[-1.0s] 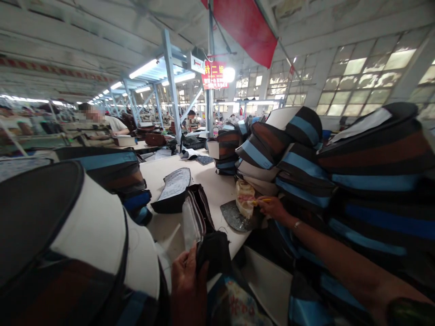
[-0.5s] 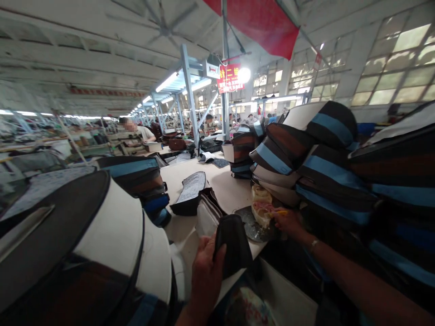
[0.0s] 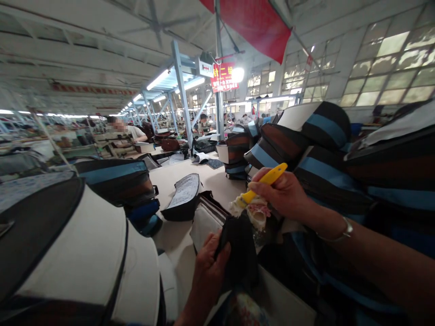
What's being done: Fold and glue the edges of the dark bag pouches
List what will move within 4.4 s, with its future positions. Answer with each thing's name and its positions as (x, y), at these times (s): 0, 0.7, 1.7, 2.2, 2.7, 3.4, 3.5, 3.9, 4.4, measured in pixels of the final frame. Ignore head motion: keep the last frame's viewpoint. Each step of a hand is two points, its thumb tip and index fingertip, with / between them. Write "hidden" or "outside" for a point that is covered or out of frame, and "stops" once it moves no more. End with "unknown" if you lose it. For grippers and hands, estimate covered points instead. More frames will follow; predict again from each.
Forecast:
yellow-handled glue brush: (258, 187) (260, 192) (255, 201) (247, 234) (246, 206) (235, 207) (247, 198) (304, 176) (273, 235)
black pouch with blue end and plain pale lining: (223, 238) (225, 241) (228, 241) (227, 256) (223, 268) (234, 264) (234, 263) (232, 244) (218, 256)
left hand: (228, 244)/(225, 229) (225, 244)/(226, 231) (233, 256)/(240, 244) (199, 245)/(194, 241) (205, 248)/(206, 237) (211, 231)/(212, 225) (211, 230)/(211, 223) (203, 215)/(201, 214) (197, 229)/(194, 221)
right hand: (251, 185)/(254, 190) (250, 194)/(252, 200) (247, 200)/(252, 204) (251, 221)/(256, 235) (249, 196)/(255, 210) (233, 206)/(234, 211) (235, 205)/(236, 210) (304, 169)/(301, 175) (281, 228)/(289, 242)

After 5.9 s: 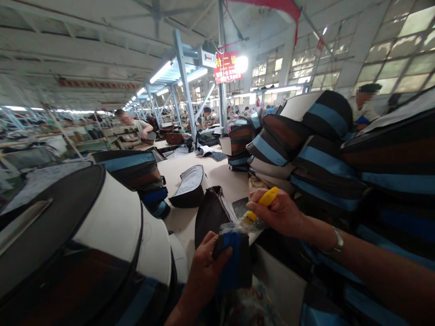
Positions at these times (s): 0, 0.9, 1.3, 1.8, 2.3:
yellow-handled glue brush: (260, 206) (251, 210) (278, 178) (242, 219) (228, 201)
black pouch with blue end and plain pale lining: (223, 238) (224, 239) (225, 226) (221, 236) (229, 238)
left hand: (231, 245)/(230, 250) (236, 243)/(242, 237) (209, 223)/(205, 221) (205, 243)/(197, 234) (213, 228)/(212, 220)
right hand: (252, 204)/(258, 211) (241, 209)/(253, 215) (274, 164)/(279, 172) (245, 204)/(254, 218) (222, 194)/(227, 204)

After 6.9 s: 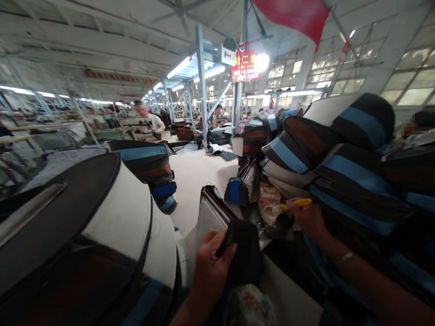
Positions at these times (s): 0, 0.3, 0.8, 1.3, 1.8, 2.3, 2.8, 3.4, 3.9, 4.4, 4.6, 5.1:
yellow-handled glue brush: (288, 206) (272, 199) (259, 218) (263, 213) (242, 209) (260, 237) (267, 195) (258, 209) (391, 202) (361, 243) (339, 238) (317, 212)
black pouch with blue end and patterned lining: (228, 237) (232, 236) (232, 241) (233, 238) (233, 239) (228, 244) (225, 248) (229, 249) (265, 258) (239, 230) (241, 225) (244, 238)
left hand: (233, 244)/(236, 238) (241, 242)/(244, 235) (240, 243)/(244, 236) (246, 251)/(251, 239) (248, 252)/(254, 243) (217, 243)/(218, 233) (220, 242)/(224, 233) (224, 239)/(225, 229) (221, 223)/(223, 212) (216, 195)/(218, 195) (248, 243)/(239, 225) (252, 240)/(254, 238)
right hand: (288, 197)/(288, 204) (265, 194)/(266, 198) (260, 217)/(264, 221) (256, 209)/(265, 217) (245, 210)/(251, 214) (262, 218)/(264, 229) (267, 188)/(269, 194) (251, 211)/(251, 215) (404, 192)/(403, 201) (371, 230)/(367, 237) (346, 227)/(349, 235) (311, 201)/(310, 208)

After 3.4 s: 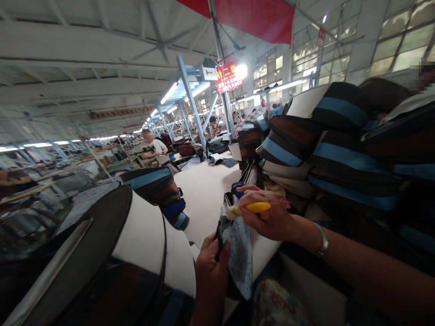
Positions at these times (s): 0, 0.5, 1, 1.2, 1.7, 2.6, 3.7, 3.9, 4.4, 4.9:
yellow-handled glue brush: (247, 209) (361, 180) (352, 222) (334, 221) (299, 201) (273, 210) (264, 194) (260, 232) (246, 214) (227, 217)
black pouch with blue end and patterned lining: (236, 249) (263, 250) (248, 232) (247, 226) (250, 238) (247, 245) (244, 247) (242, 256) (235, 260) (234, 260)
left hand: (229, 241)/(231, 232) (220, 227)/(222, 217) (220, 202)/(224, 202) (254, 242)/(246, 226) (257, 238)/(259, 236) (250, 247)/(254, 240) (238, 248)/(240, 244) (222, 245)/(221, 243) (220, 249)/(219, 236) (219, 239)/(223, 234)
right hand: (242, 211)/(243, 215) (368, 170)/(370, 178) (357, 209)/(358, 216) (337, 210)/(343, 217) (292, 194)/(294, 200) (263, 211)/(271, 218) (258, 191)/(264, 197) (262, 212)/(272, 227) (252, 199)/(261, 216) (219, 222)/(222, 224)

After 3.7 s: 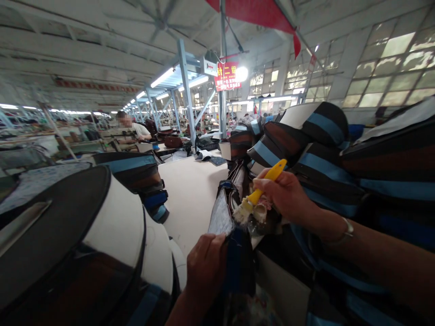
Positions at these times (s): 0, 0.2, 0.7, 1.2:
yellow-handled glue brush: (259, 191) (249, 228) (239, 210) (221, 210)
black pouch with blue end and patterned lining: (231, 243) (228, 252) (220, 256) (220, 256)
left hand: (225, 244)/(228, 240) (209, 240)/(208, 239) (206, 244)/(206, 231) (207, 234)/(210, 229)
right hand: (254, 187)/(258, 194) (253, 209)/(260, 224) (246, 195)/(252, 213) (213, 215)/(216, 217)

